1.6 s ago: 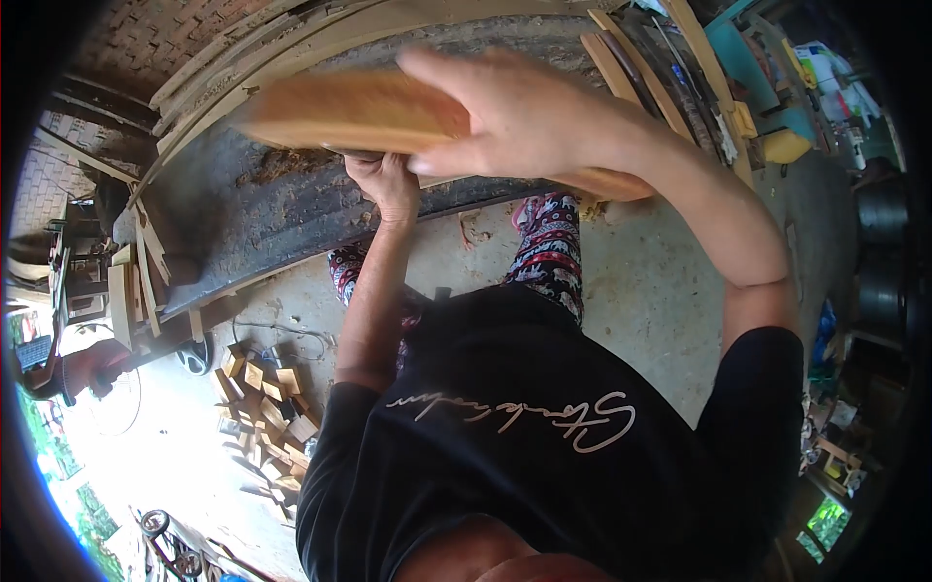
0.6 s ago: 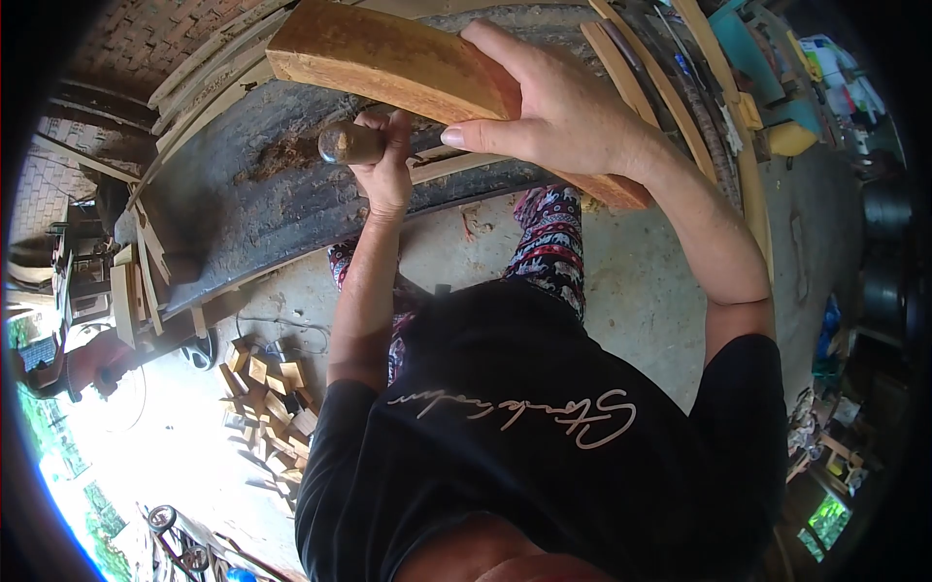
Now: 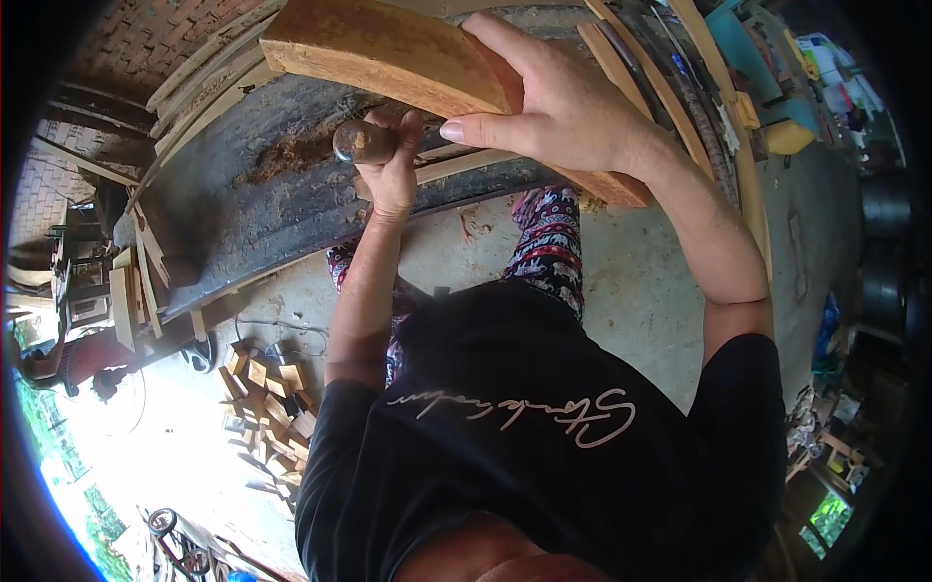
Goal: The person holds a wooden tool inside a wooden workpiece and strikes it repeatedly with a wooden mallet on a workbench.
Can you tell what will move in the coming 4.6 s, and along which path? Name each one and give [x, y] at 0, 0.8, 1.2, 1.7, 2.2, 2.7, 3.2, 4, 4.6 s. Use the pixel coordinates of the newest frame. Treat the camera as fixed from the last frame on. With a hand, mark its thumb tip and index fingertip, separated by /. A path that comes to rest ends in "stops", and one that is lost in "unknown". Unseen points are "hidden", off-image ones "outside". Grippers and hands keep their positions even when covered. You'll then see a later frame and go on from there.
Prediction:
thick wooden block mallet: [469, 79] [472, 52] [478, 50] [470, 93] [488, 106] [469, 41] [490, 119] [498, 103] [525, 121]
wooden-handled chisel: [373, 144] [381, 145] [382, 142] [390, 141] [382, 144] [379, 138] [379, 146] [369, 138] [346, 154]
left hand: [413, 119]/[398, 130] [422, 120]/[406, 132] [425, 117]/[409, 132] [426, 116]/[412, 113] [419, 119]/[404, 104] [418, 121]/[395, 104] [419, 112]/[395, 97] [407, 121]/[395, 119] [369, 117]/[359, 139]
right hand: [453, 131]/[463, 61] [447, 102]/[456, 4] [464, 102]/[455, 6] [455, 130]/[448, 46] [481, 141]/[478, 73] [448, 112]/[456, 30] [476, 148]/[475, 82] [478, 145]/[489, 94] [512, 147]/[529, 109]

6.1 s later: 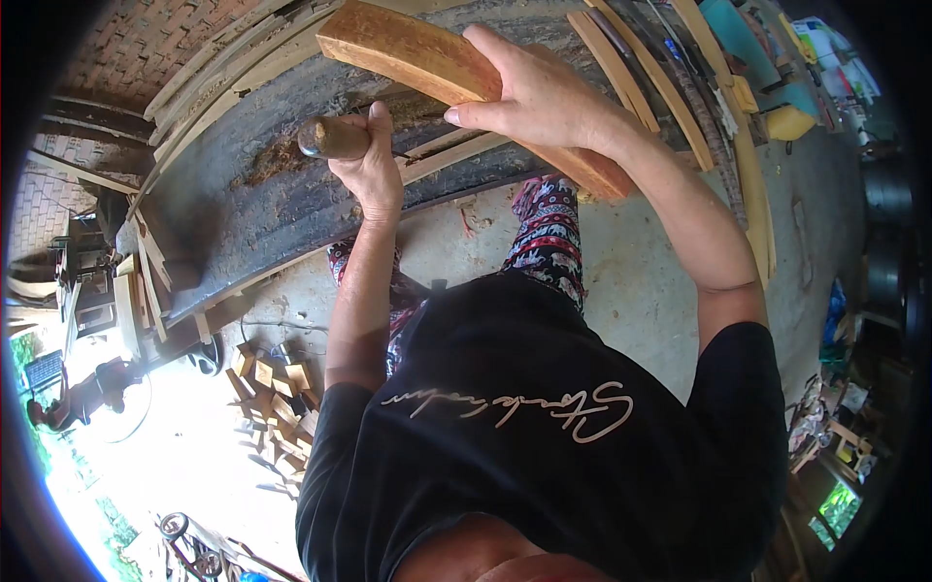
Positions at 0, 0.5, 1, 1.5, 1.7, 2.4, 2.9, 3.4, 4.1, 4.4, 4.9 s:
thick wooden block mallet: [473, 81] [446, 71] [382, 24] [433, 112] [483, 60] [502, 145] [483, 160] [395, 74] [318, 92] [339, 119] [283, 102]
wooden-handled chisel: [348, 141] [351, 130] [347, 131] [355, 149] [334, 157] [325, 155] [301, 161] [304, 155] [286, 175] stops
left hand: [373, 107]/[365, 126] [376, 107]/[372, 103] [371, 109]/[374, 110] [382, 116]/[376, 113] [359, 119]/[349, 139] [340, 115]/[337, 135] [314, 125]/[319, 145] [321, 126]/[324, 146] [296, 140]/[298, 158] [293, 144]/[296, 151] [295, 144]/[297, 161]
right hand: [457, 115]/[467, 60] [451, 106]/[430, 40] [377, 107]/[353, 25] [426, 140]/[412, 78] [467, 103]/[473, 46] [490, 165]/[514, 129] [474, 188]/[492, 152] [391, 125]/[400, 57] [330, 131]/[288, 48] [352, 152]/[315, 89] [296, 160]/[269, 94]

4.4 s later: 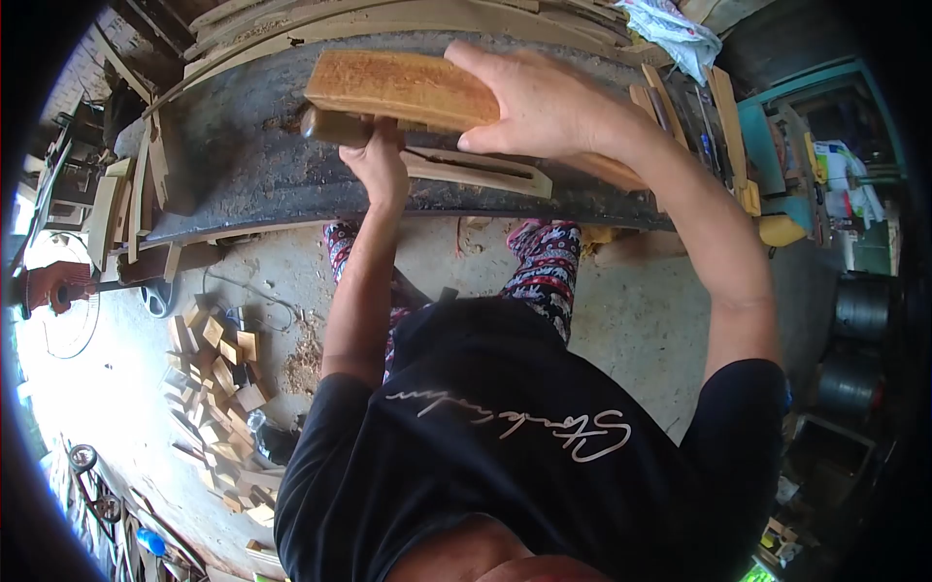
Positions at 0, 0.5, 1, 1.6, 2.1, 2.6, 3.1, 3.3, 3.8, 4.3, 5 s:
thick wooden block mallet: [469, 102] [438, 60] [480, 90] [478, 93] [497, 93] [552, 125] [589, 186] [593, 126] [546, 46] [604, 158] [598, 224]
wooden-handled chisel: [354, 131] [349, 131] [350, 134] [395, 126] [378, 135] [375, 131] [400, 114] [409, 116] [406, 118] [390, 136] [400, 130]
left hand: [380, 105]/[379, 112] [376, 106]/[371, 123] [381, 103]/[368, 124] [424, 106]/[424, 105] [409, 113]/[405, 118] [405, 104]/[394, 126] [432, 94]/[416, 108] [445, 99]/[432, 110] [445, 119]/[440, 112] [427, 109]/[409, 119] [435, 112]/[417, 117]
right hand: [472, 137]/[454, 64] [424, 119]/[423, 44] [464, 135]/[484, 75] [486, 129]/[475, 58] [490, 127]/[480, 60] [536, 156]/[555, 110] [574, 209]/[593, 174] [579, 168]/[605, 112] [543, 112]/[554, 38] [595, 187]/[601, 140] [581, 262]/[602, 235]

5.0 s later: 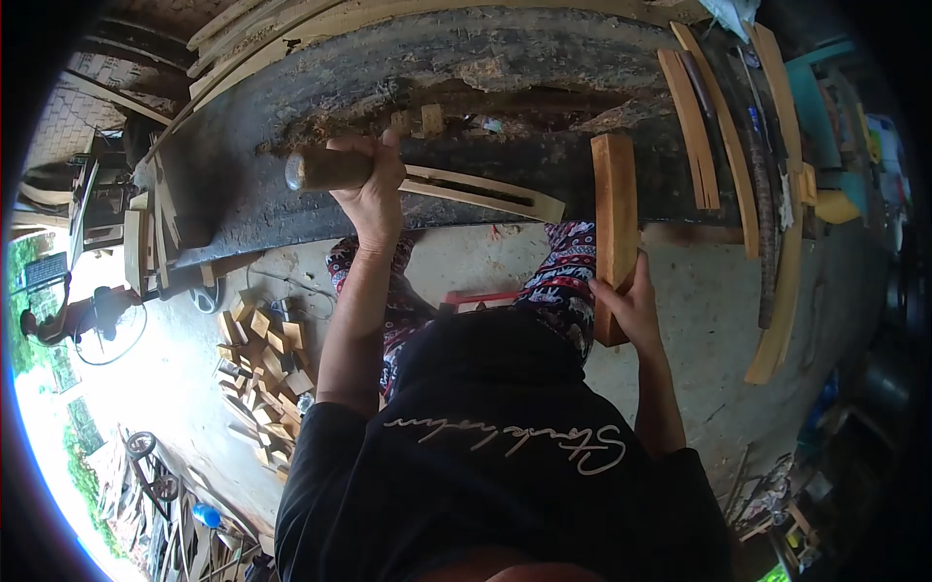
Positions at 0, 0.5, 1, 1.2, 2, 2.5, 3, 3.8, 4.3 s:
thick wooden block mallet: [616, 233] [548, 101] [418, 191] [340, 163] [559, 202] [541, 235] stops
wooden-handled chisel: [349, 170] [369, 155] [346, 179] [354, 164] [310, 146] [314, 140] [301, 105] [293, 145] [333, 113]
slotted wooden workpiece: [469, 189] [469, 189] [469, 189] [469, 189] [444, 200] [436, 199] [435, 214] stops
left hand: [387, 138]/[367, 150] [412, 141]/[394, 144] [397, 155]/[381, 134] [399, 149]/[378, 122] [339, 112]/[336, 140] [324, 111]/[337, 126] [258, 80]/[305, 83] [248, 135]/[302, 117] [324, 93]/[341, 100]
right hand: [593, 280]/[623, 244] [526, 200]/[571, 87] [446, 237]/[444, 154] [394, 264]/[384, 139] [559, 257]/[575, 227] [548, 293]/[562, 252] [544, 296]/[560, 251] unknown

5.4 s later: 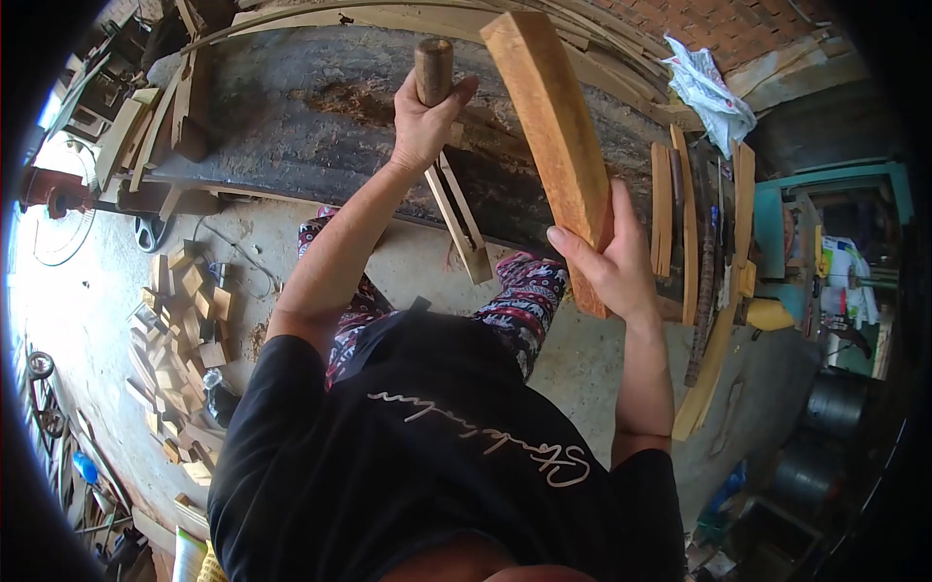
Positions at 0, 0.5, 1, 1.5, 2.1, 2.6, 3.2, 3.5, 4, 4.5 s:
thick wooden block mallet: [565, 153] [618, 112] [617, 134] [524, 137] [630, 132] [605, 164] [601, 115] [555, 124] [556, 158] [529, 210]
wooden-handled chisel: [434, 84] [448, 105] [448, 104] [441, 120] [431, 133] [440, 98] [438, 85] [428, 85] [411, 95] [470, 142]
left hand: [470, 86]/[453, 86] [485, 107]/[465, 100] [486, 110]/[467, 101] [476, 112]/[458, 95] [466, 140]/[451, 134] [482, 100]/[462, 108] [474, 93]/[463, 98] [467, 93]/[452, 98] [451, 87]/[435, 99] [500, 156]/[488, 141]
right hand: [553, 231]/[582, 183] [583, 169]/[629, 113] [573, 170]/[621, 124] [531, 198]/[571, 145] [589, 174]/[620, 109] [578, 206]/[609, 167] [574, 161]/[608, 100] [543, 174]/[575, 106] [527, 207]/[559, 178] [508, 251]/[540, 233]

